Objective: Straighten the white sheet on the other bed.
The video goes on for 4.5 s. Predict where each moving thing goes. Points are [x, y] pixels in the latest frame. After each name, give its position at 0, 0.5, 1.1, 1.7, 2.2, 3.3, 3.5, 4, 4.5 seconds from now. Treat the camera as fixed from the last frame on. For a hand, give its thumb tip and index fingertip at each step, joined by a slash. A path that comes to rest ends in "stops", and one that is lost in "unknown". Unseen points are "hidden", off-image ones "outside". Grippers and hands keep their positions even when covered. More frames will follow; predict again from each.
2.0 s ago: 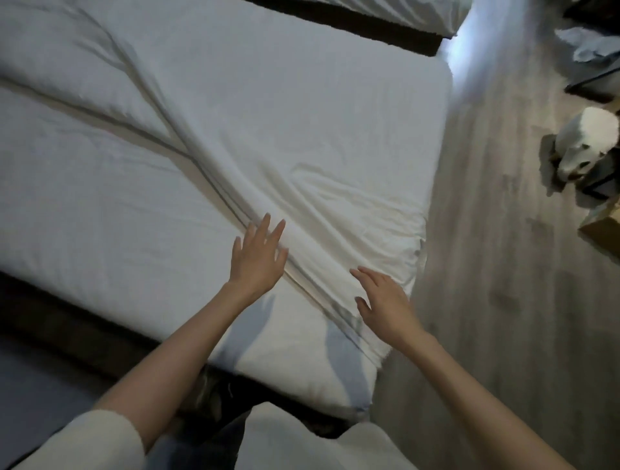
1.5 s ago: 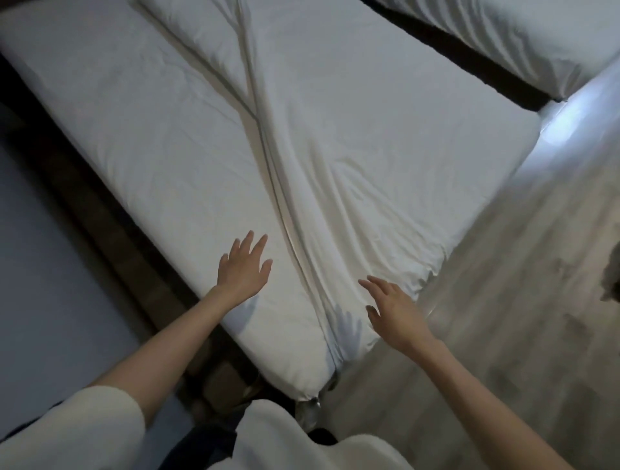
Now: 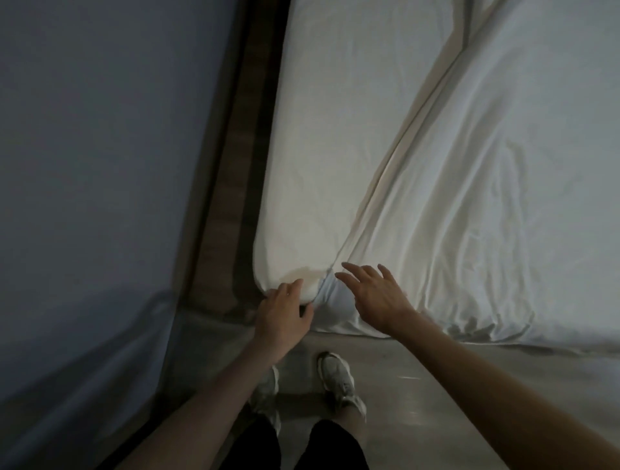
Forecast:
white quilt: [504, 165] [465, 186] [500, 174] [578, 206] outside outside [609, 212] [501, 123] [501, 123]
left hand: [311, 302]/[299, 278] [344, 318]/[311, 291] [381, 334]/[349, 297] [469, 430]/[465, 418] outside outside outside outside outside
right hand: [362, 293]/[338, 266] [361, 288]/[331, 268] [404, 303]/[395, 300] [543, 390]/[532, 377] outside outside outside outside outside

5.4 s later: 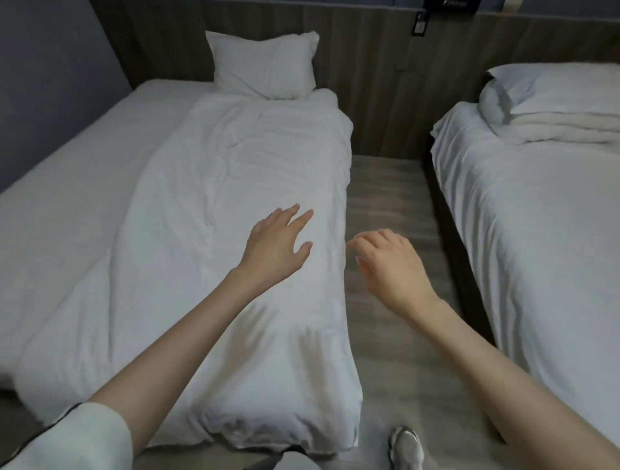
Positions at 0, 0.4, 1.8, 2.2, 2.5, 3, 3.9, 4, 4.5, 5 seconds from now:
white quilt: [228, 228] [228, 228] [228, 228] [228, 228] [228, 228] [228, 228] [222, 207] [222, 201] [244, 194] [220, 267]
left hand: [308, 240]/[308, 206] [383, 181]/[371, 156] [336, 69]/[323, 58] [314, 62]/[301, 52] [291, 69]/[276, 62] [270, 87]/[256, 81] [237, 127]/[229, 123] [238, 120]/[230, 116] [273, 114]/[260, 109] [278, 103]/[267, 104]
right hand: [368, 262]/[353, 249] [433, 193]/[418, 183] [359, 60]/[350, 54] [331, 50]/[321, 46] [307, 52]/[297, 48] [279, 74]/[269, 71] [252, 104]/[241, 104] [251, 93]/[241, 97] [274, 90]/[266, 96] [285, 89]/[275, 91]

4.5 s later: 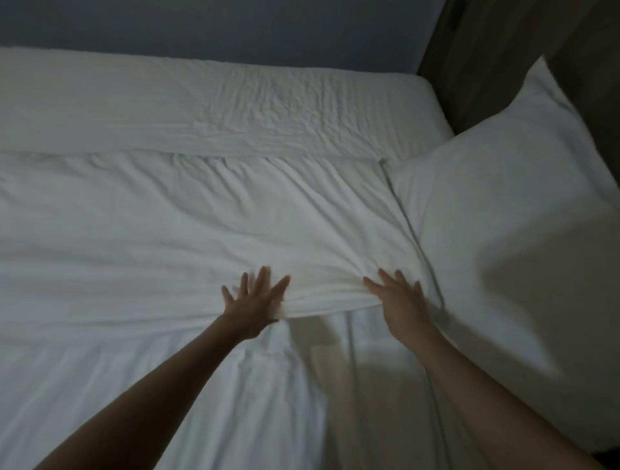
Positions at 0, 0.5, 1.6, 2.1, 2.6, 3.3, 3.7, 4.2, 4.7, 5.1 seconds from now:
white quilt: [213, 291] [169, 286] stops
left hand: [277, 316]/[283, 274] [278, 328]/[276, 293] unknown
right hand: [393, 297]/[366, 277] [391, 336]/[370, 304] unknown

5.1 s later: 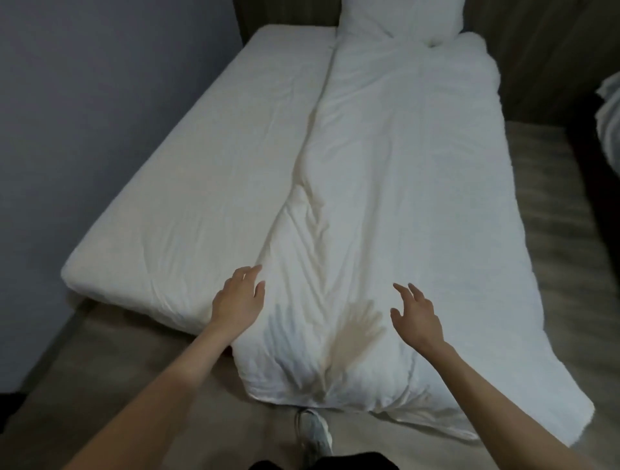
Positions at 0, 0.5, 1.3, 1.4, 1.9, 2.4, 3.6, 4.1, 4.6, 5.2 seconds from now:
white quilt: [407, 213] [407, 213] [378, 250] [373, 250] [381, 248] [393, 222] stops
left hand: [262, 280]/[258, 263] [278, 273]/[275, 255] [257, 265]/[255, 272] [249, 275]/[250, 279] [252, 300]/[248, 304] [281, 335]/[297, 297] [275, 346]/[278, 300] [359, 451]/[377, 392] outside [608, 421]/[607, 385]
right hand: [393, 309]/[397, 284] [378, 327]/[393, 308] [383, 308]/[396, 318] [394, 318]/[404, 332] [383, 329]/[402, 343] [345, 353]/[344, 315] [355, 371]/[363, 329] outside outside outside

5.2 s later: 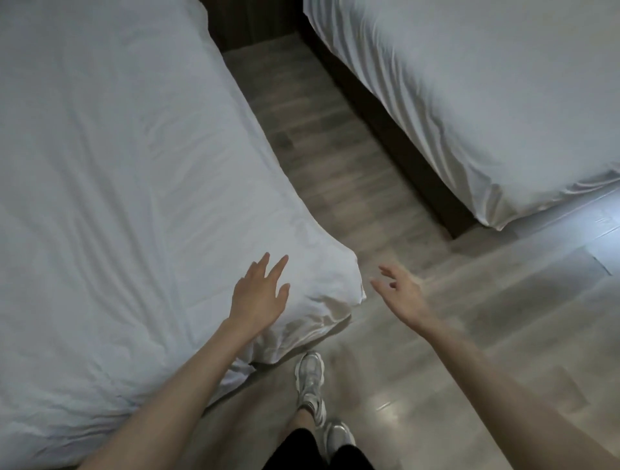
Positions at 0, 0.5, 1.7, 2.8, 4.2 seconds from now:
white quilt: [136, 204] [136, 204] [160, 214] [120, 207] [96, 227]
left hand: [288, 281]/[284, 252] [286, 251]/[282, 237] [291, 217]/[318, 206] [137, 275]/[165, 266] outside/[2, 378]
right hand: [371, 278]/[380, 265] [345, 256]/[361, 252] [317, 250]/[322, 242] [244, 314]/[248, 298] outside

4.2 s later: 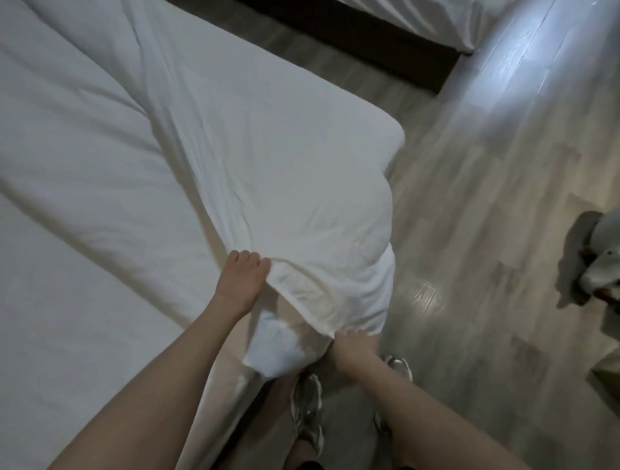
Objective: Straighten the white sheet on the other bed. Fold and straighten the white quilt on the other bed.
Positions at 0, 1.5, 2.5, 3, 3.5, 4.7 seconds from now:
white quilt: [165, 194] [101, 165] stops
left hand: [231, 296]/[249, 281] [523, 128]/[511, 81] outside outside outside outside
right hand: [342, 353]/[343, 332] outside outside outside outside outside

